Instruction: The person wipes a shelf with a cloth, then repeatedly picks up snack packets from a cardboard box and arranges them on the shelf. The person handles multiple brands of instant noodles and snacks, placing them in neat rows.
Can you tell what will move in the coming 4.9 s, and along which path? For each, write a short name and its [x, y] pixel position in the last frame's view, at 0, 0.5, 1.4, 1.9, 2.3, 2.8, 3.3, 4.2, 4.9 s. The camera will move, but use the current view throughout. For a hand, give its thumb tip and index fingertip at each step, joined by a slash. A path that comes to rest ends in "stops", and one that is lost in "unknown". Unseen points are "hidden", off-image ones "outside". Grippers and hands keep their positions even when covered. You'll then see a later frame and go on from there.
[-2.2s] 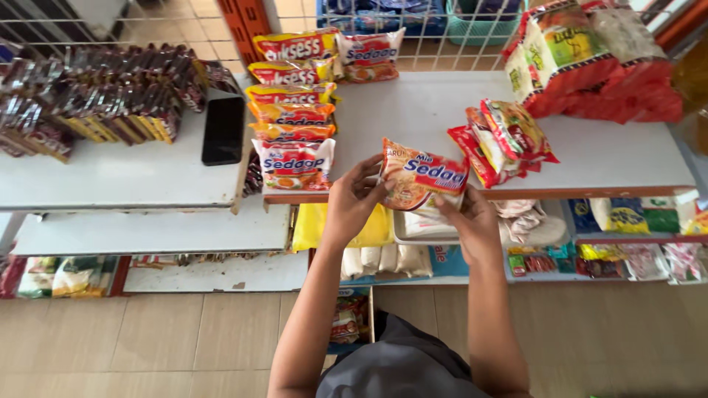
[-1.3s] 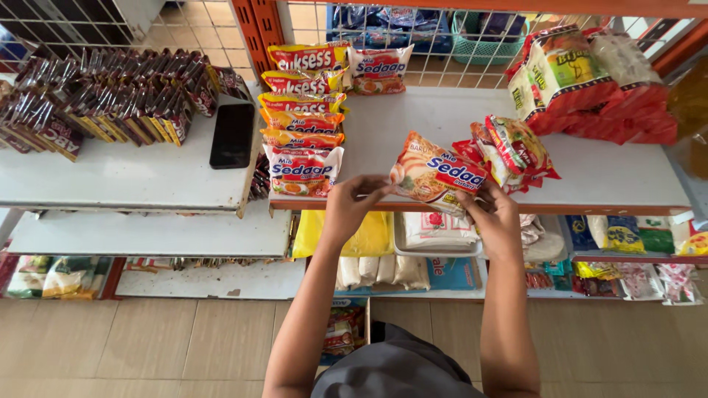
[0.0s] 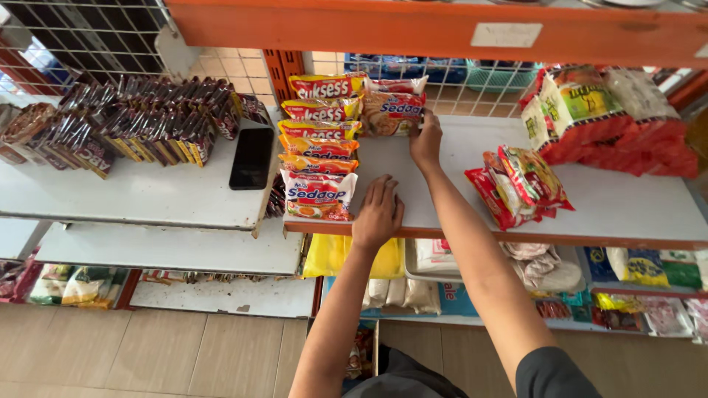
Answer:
yellow and red Sarimi noodle packet: [532, 177] [532, 177] [431, 209] [424, 199] [426, 200] [421, 172] [398, 131] [392, 126] [399, 132]
orange Mie Sedaap noodle packet: [507, 188] [507, 188] [507, 188] [507, 188] [507, 188] [507, 188] [507, 188] [507, 188] [521, 184]
left hand: [397, 199]/[394, 182] [403, 202]/[401, 187] [390, 186]/[393, 175] [393, 192]/[395, 184] [400, 195]/[397, 185] [396, 196]/[380, 169] [392, 197]/[389, 173] [393, 197]/[393, 180] [398, 199]/[398, 186]
right hand: [411, 121]/[422, 108] [469, 185]/[473, 177] [431, 243]/[438, 232] [438, 236]/[461, 204] [437, 222]/[443, 212] [428, 193]/[445, 180] [411, 145]/[420, 129] [404, 141]/[423, 112] [498, 209]/[535, 181]

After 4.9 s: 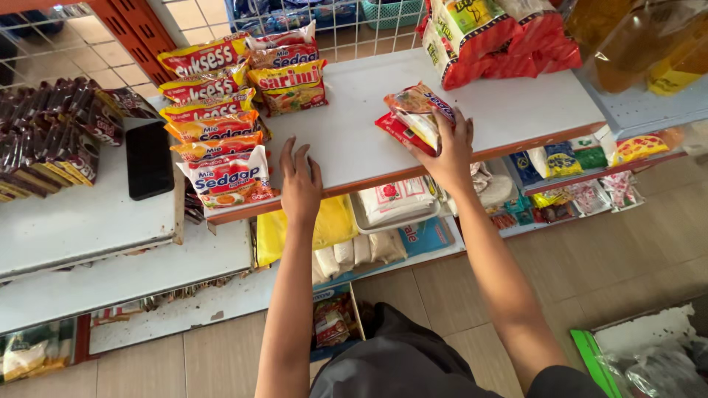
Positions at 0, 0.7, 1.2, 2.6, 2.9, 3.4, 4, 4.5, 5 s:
orange Mie Sedaap noodle packet: [424, 113] [358, 183] [355, 192] [375, 206] [357, 194] [364, 142] [298, 102] stops
yellow and red Sarimi noodle packet: [400, 133] [400, 133] [400, 133] [400, 133] [400, 133] [400, 133] [400, 133] [400, 133] [421, 135]
left hand: [312, 160]/[308, 147] [323, 185]/[330, 178] [331, 212]/[321, 189] [324, 192]/[329, 208] [311, 177]/[319, 191] [310, 150]/[295, 135] [310, 157]/[295, 134] [313, 159]/[299, 139] [317, 161]/[310, 140]
right hand: [409, 143]/[435, 107] [384, 221]/[377, 187] [390, 194]/[385, 184] [417, 171]/[422, 172] [408, 187]/[411, 154] [376, 155]/[390, 145] [313, 109]/[323, 96] [333, 121]/[356, 83] [419, 146]/[453, 110]

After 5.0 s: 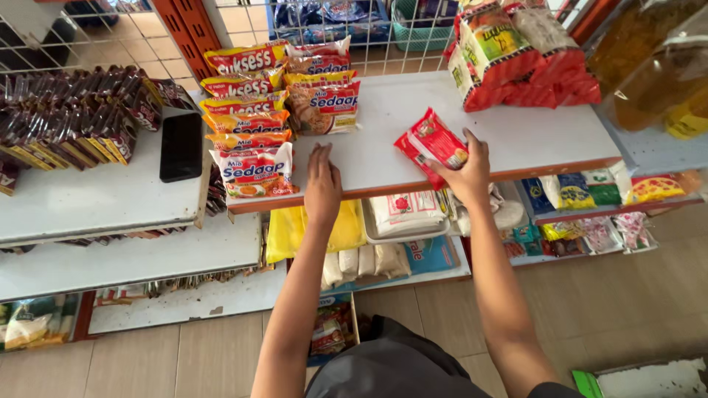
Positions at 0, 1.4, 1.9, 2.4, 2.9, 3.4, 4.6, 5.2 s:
yellow and red Sarimi noodle packet: [433, 146] [390, 221] [354, 211] [339, 162] [315, 125] [313, 122] hidden hidden
white and red noodle packet: hidden hidden hidden hidden hidden hidden [293, 330] [324, 325]
left hand: [332, 165]/[328, 145] [358, 240]/[324, 191] [358, 226]/[343, 201] [311, 214]/[273, 181] [284, 217]/[257, 189] [291, 225]/[273, 202] [283, 360]/[281, 353] [314, 359]/[298, 351]
right hand: [430, 161]/[466, 130] [409, 225]/[433, 194] [394, 214]/[417, 172] [368, 172]/[378, 160] [334, 134]/[343, 122] [335, 132]/[346, 116] [330, 321]/[326, 312] [337, 333]/[343, 320]

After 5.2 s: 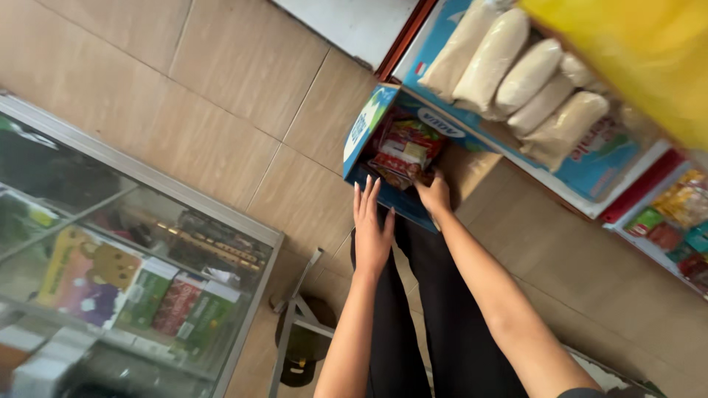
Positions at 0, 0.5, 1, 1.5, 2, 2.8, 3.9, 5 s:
white and red noodle packet: [405, 150] [423, 158] [383, 187] [355, 186] [330, 182] [323, 188] [297, 205] hidden
orange Mie Sedaap noodle packet: hidden hidden [430, 136] [430, 149] [369, 184] [358, 186] [334, 192] outside
yellow and red Sarimi noodle packet: hidden hidden hidden hidden hidden hidden [432, 158] outside
left hand: [392, 213]/[379, 181] [392, 211]/[378, 179] [387, 211]/[374, 192] [355, 199]/[343, 185] [345, 204]/[335, 185] [357, 196]/[330, 187] [334, 206]/[307, 200] unknown
right hand: [412, 176]/[430, 167] [429, 176]/[439, 163] [433, 152]/[451, 123] [426, 160]/[438, 157] [382, 198]/[380, 186] [434, 163]/[431, 139] [416, 178]/[433, 159] unknown

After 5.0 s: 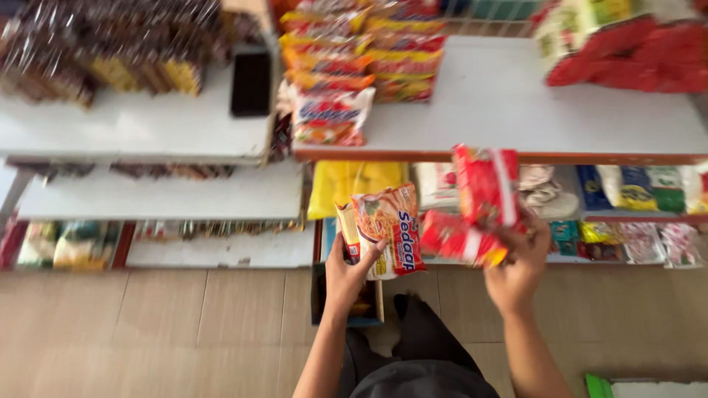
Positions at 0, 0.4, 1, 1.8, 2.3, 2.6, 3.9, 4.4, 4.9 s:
white and red noodle packet: [350, 227] [430, 169] [507, 106] [515, 110] stops
orange Mie Sedaap noodle packet: [388, 230] [458, 175] [521, 114] [535, 107] stops
yellow and red Sarimi noodle packet: [461, 240] [577, 126] [642, 113] [630, 152] [559, 155] [545, 151] [403, 86] [397, 84] [405, 83]
yellow and red Sarimi noodle packet: [488, 188] [590, 121] [574, 116] stops
left hand: [381, 242]/[361, 228] [473, 187]/[445, 177] [549, 112]/[499, 122] [593, 136]/[577, 113] [554, 156]/[525, 141] [536, 155]/[507, 139] [406, 160]/[400, 137] [397, 164]/[398, 135] [418, 161]/[410, 133]
right hand: [477, 240]/[491, 222] [586, 145]/[613, 131] [623, 140]/[656, 123] [639, 170]/[647, 155] [583, 171]/[579, 144] [557, 167]/[551, 144] [417, 95]/[429, 80] [410, 93]/[427, 72] [472, 125]/[489, 90]

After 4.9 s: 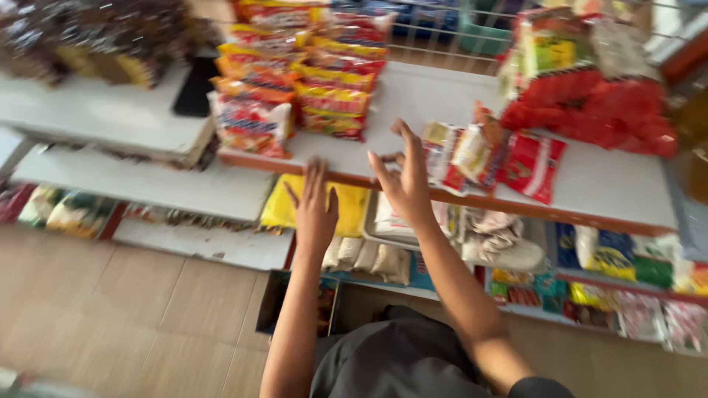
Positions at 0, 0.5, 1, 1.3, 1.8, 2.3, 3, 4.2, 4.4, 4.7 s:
yellow and red Sarimi noodle packet: [530, 166] [525, 168] [547, 191] [462, 198] [407, 195] [411, 197] [377, 188] [332, 126] stops
left hand: [332, 189]/[324, 161] [438, 211]/[438, 171] [463, 232]/[460, 184] [444, 234]/[450, 192] [398, 212]/[393, 198] [375, 203]/[385, 195] [326, 194]/[331, 183] [343, 200]/[349, 183] [367, 206]/[375, 192] [389, 213]/[396, 201]
right hand: [377, 162]/[402, 129] [511, 186]/[561, 174] [545, 195]/[592, 182] [447, 221]/[482, 193] [464, 202]/[464, 180] [450, 201]/[450, 194] [421, 179]/[414, 183] [421, 162]/[462, 134] [458, 165]/[496, 137] [497, 164]/[499, 158]

